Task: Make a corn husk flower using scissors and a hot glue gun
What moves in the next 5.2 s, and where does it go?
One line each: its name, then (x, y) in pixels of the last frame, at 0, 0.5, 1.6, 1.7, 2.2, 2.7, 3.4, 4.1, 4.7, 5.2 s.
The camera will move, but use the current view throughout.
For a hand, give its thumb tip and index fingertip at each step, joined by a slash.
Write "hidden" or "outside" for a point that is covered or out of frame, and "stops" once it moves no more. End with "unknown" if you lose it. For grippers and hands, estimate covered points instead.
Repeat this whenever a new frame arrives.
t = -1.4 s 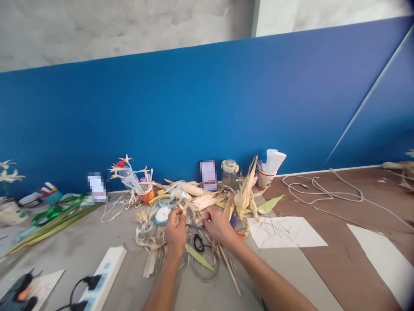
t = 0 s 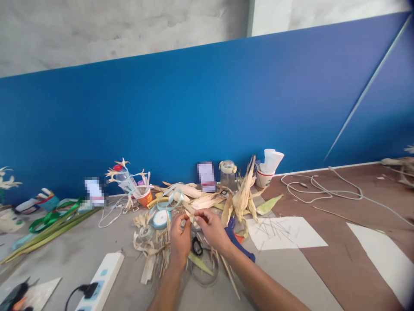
small corn husk flower: (191, 217) (194, 217) (194, 219) (194, 219) (194, 218) (194, 218) (192, 216) (190, 214) (184, 212) (185, 212)
blue hot glue gun: (235, 238) (235, 238) (235, 238) (235, 238) (235, 238) (235, 238) (235, 238) (227, 236) (211, 223) (209, 225)
left hand: (188, 219)/(189, 217) (192, 220)/(193, 220) (193, 220)/(193, 220) (193, 220)/(193, 220) (193, 220)/(192, 221) (196, 219)/(194, 221) unknown
right hand: (198, 217)/(194, 215) (198, 219)/(197, 220) (199, 220)/(198, 221) (200, 220)/(197, 221) (199, 222)/(195, 221) (200, 222)/(197, 223) (225, 228)/(224, 220) (235, 244)/(235, 240) (209, 232)/(211, 235) (203, 235)/(208, 239)

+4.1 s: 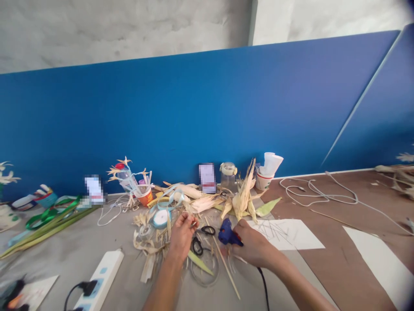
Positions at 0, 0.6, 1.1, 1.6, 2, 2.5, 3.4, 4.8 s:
blue hot glue gun: (228, 235) (215, 221) (212, 223) (210, 228) (208, 230) (208, 229) (208, 229) (212, 226)
small pointed husk scrap: hidden (204, 224) (203, 229) (201, 232) (200, 233) (200, 232) (200, 233) (203, 230)
right hand: (235, 244)/(235, 241) (210, 232)/(212, 235) (204, 235)/(209, 239) (205, 246)/(204, 235) (205, 247)/(208, 243) (204, 244)/(207, 242) (203, 241)/(201, 234) (204, 240)/(202, 234)

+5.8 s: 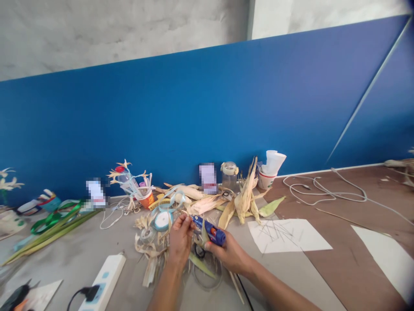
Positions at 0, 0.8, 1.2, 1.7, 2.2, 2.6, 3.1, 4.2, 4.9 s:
small corn husk flower: (188, 213) (189, 215) (189, 215) (188, 215) (188, 215) (189, 216) (190, 217) (195, 220) (194, 216)
blue hot glue gun: (212, 232) (213, 231) (214, 231) (215, 232) (215, 232) (221, 224) (227, 228) (220, 242) (220, 242)
left hand: (191, 216)/(187, 216) (192, 217)/(188, 217) (192, 217)/(188, 217) (192, 217)/(188, 217) (191, 217)/(187, 217) (192, 217)/(187, 218) (196, 220)/(192, 220) (199, 222)/(196, 224) (199, 222)/(197, 224)
right hand: (206, 243)/(205, 239) (208, 242)/(206, 237) (208, 242)/(207, 239) (208, 243)/(209, 241) (208, 243)/(206, 239) (215, 232)/(218, 230) (229, 239)/(233, 232) (203, 225)/(195, 224) (212, 218)/(204, 217)

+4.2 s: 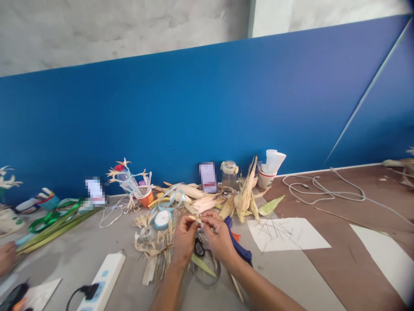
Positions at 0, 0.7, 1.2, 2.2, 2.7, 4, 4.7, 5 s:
small corn husk flower: (195, 219) (194, 215) (200, 219) (201, 221) (204, 223) (202, 221) stops
left hand: (198, 221)/(196, 222) (199, 221)/(197, 222) (201, 223)/(201, 224) (200, 223)/(199, 223) (203, 226)/(204, 229) (201, 224)/(200, 225) (198, 222)/(195, 219) (199, 223)/(197, 220)
right hand: (203, 223)/(195, 222) (212, 217)/(204, 216) (207, 217)/(208, 225) (206, 221)/(206, 221) (209, 219)/(213, 226) (205, 219)/(208, 223) (199, 223)/(199, 219) (202, 223)/(200, 220)

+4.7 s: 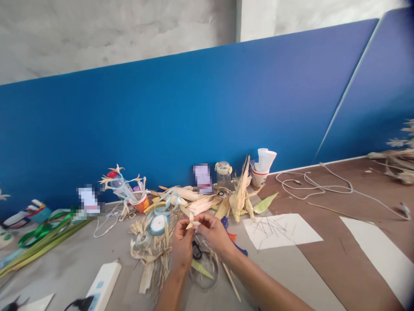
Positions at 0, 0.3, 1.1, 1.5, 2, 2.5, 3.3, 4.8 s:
small corn husk flower: (193, 224) (194, 224) (193, 222) (193, 223) (192, 224) (192, 225) (188, 221) (173, 215)
left hand: (194, 225)/(191, 222) (195, 225)/(193, 223) (192, 224)/(191, 221) (195, 226)/(193, 222) (196, 228)/(194, 224) (196, 227)/(195, 225) (189, 221)/(191, 227) (171, 216)/(173, 222)
right hand: (195, 226)/(194, 222) (198, 225)/(195, 223) (199, 224)/(199, 224) (199, 226)/(199, 226) (199, 228)/(199, 228) (201, 230)/(201, 231) (203, 223)/(200, 228) (191, 235)/(189, 241)

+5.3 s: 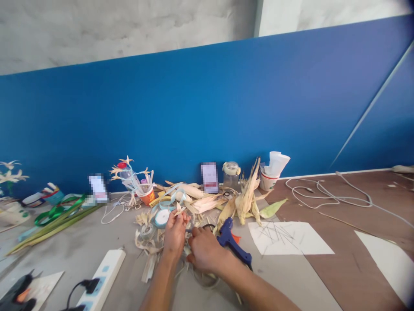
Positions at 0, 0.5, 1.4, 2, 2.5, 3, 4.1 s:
small corn husk flower: (180, 211) (177, 208) (184, 210) (190, 214) (190, 215) (187, 213) (186, 214)
pale green husk petal: (212, 275) (192, 219) (200, 229) (200, 222) (200, 223) (195, 222) (196, 217)
left hand: (183, 214)/(181, 214) (179, 212)/(179, 216) (187, 214)/(185, 215) (198, 218)/(196, 219) (202, 219)/(200, 221) (194, 216)/(192, 217) (193, 216)/(191, 219)
right hand: (187, 257)/(191, 245) (201, 228)/(200, 233) (198, 216)/(200, 220) (202, 209)/(206, 215) (200, 210)/(202, 216) (202, 217)/(193, 205) (197, 220)/(199, 225)

